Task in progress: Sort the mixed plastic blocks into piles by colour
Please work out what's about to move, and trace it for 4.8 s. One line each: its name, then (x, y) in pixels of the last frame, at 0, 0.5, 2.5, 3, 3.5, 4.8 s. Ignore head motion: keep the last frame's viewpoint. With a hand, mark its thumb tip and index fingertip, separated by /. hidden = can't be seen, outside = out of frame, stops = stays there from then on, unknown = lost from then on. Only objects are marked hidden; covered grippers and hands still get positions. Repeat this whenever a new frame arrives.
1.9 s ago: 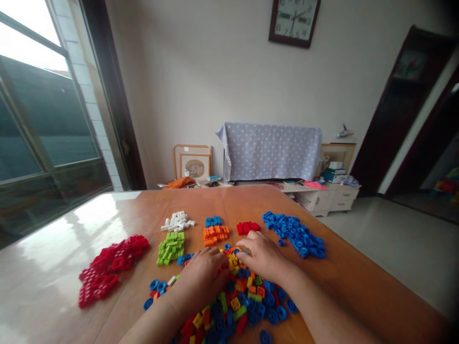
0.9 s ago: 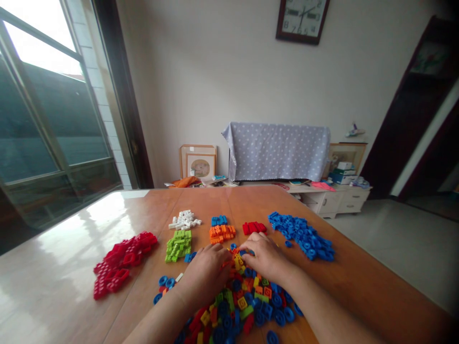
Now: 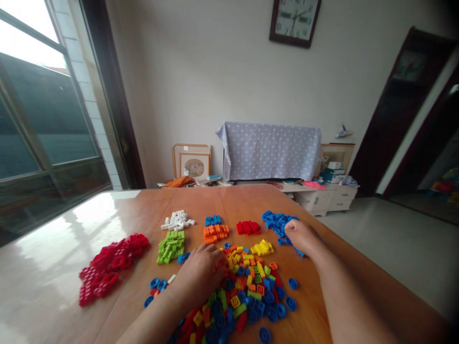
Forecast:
round blue block: (265, 241) (279, 236) hidden hidden hidden hidden
left hand: (223, 269)/(225, 270) (222, 263)/(222, 268) (224, 261)/(222, 251) (224, 261)/(222, 250) (225, 261)/(223, 251) (211, 248)/(213, 249)
right hand: (287, 232)/(287, 236) (281, 232)/(280, 238) (276, 223)/(273, 231) unknown

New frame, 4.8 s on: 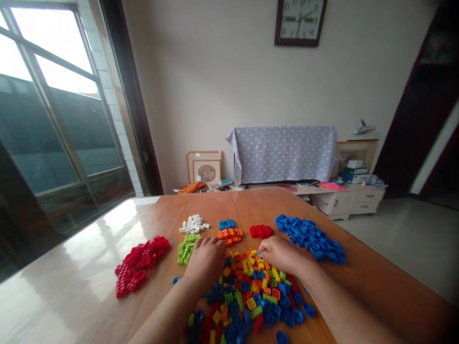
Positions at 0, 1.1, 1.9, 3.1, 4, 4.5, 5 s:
left hand: (227, 250)/(228, 251) (207, 243)/(211, 239) (226, 257)/(230, 250) (233, 294)/(238, 288) (219, 272)/(217, 276) (238, 280)/(241, 278) (235, 273)/(237, 272)
right hand: (265, 254)/(264, 259) (262, 253)/(265, 261) (277, 265)/(276, 264) (276, 277)/(274, 275) (275, 254)/(276, 255) (266, 259)/(266, 259) (265, 257)/(265, 258)

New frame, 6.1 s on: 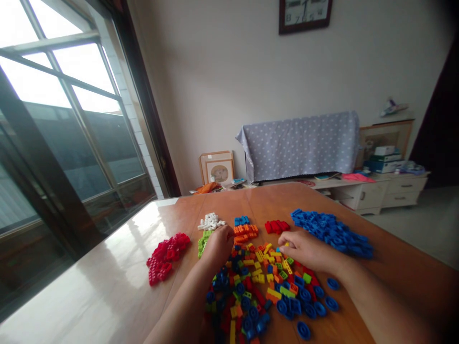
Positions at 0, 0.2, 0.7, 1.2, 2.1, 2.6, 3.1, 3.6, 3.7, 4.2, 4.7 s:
left hand: (231, 239)/(234, 239) (231, 241)/(234, 241) (225, 239)/(229, 240) (237, 234)/(240, 231) (238, 237)/(238, 236) (232, 240)/(233, 240) (236, 248)/(234, 247) (234, 240)/(235, 238) (235, 240)/(235, 236) (235, 236)/(237, 237) (241, 263)/(243, 259)
right hand: (282, 249)/(282, 249) (283, 248)/(283, 248) (284, 248)/(283, 247) (285, 246)/(284, 246) (285, 247)/(284, 247) (285, 248)/(283, 246) (285, 250)/(283, 248) (286, 250)/(283, 247) (286, 250)/(283, 246) (286, 251)/(282, 247) (289, 259)/(284, 261)

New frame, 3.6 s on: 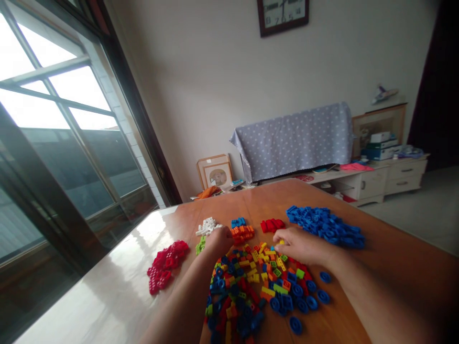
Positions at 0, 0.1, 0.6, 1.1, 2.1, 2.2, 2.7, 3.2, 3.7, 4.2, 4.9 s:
pile of mixed plastic blocks: (255, 287) (255, 287) (255, 287) (255, 287) (259, 274) (260, 273) (251, 291) (247, 300) (243, 301) (243, 301) (240, 304)
left hand: (230, 243)/(231, 240) (231, 242)/(231, 238) (229, 239)/(232, 240) (234, 264)/(237, 260) (261, 298)/(262, 269) (261, 298)/(262, 270) (242, 291)/(242, 288) (230, 259)/(232, 252) (233, 262)/(235, 263) (235, 263)/(241, 248) (214, 252)/(219, 244)
right hand: (278, 248)/(276, 245) (278, 248)/(276, 244) (279, 248)/(275, 245) (282, 256)/(278, 258) (266, 253)/(259, 250) (266, 254)/(259, 252) (264, 265)/(260, 272) (246, 262)/(243, 249) (248, 259)/(244, 257) (251, 251)/(241, 238) (247, 259)/(238, 244)

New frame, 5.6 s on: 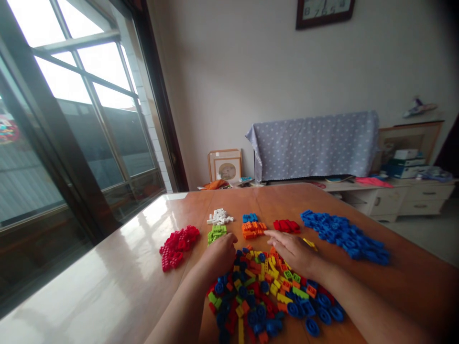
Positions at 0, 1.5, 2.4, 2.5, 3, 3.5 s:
left hand: (232, 247)/(238, 244) (245, 256)/(245, 260) (246, 259)/(247, 262) (246, 260)/(247, 261) (247, 260)/(247, 261) (249, 256)/(246, 260)
right hand: (275, 242)/(265, 232) (284, 257)/(282, 260) (274, 263)/(276, 263) (271, 263)/(275, 261) (275, 264)/(273, 262) (277, 266)/(280, 266)

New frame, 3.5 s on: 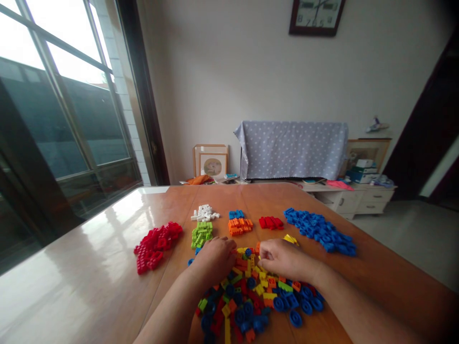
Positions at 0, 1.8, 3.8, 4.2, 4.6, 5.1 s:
left hand: (236, 254)/(233, 258) (237, 253)/(234, 258) (237, 255)/(235, 258) (234, 249)/(234, 246) (224, 241)/(226, 239) (216, 234)/(216, 236)

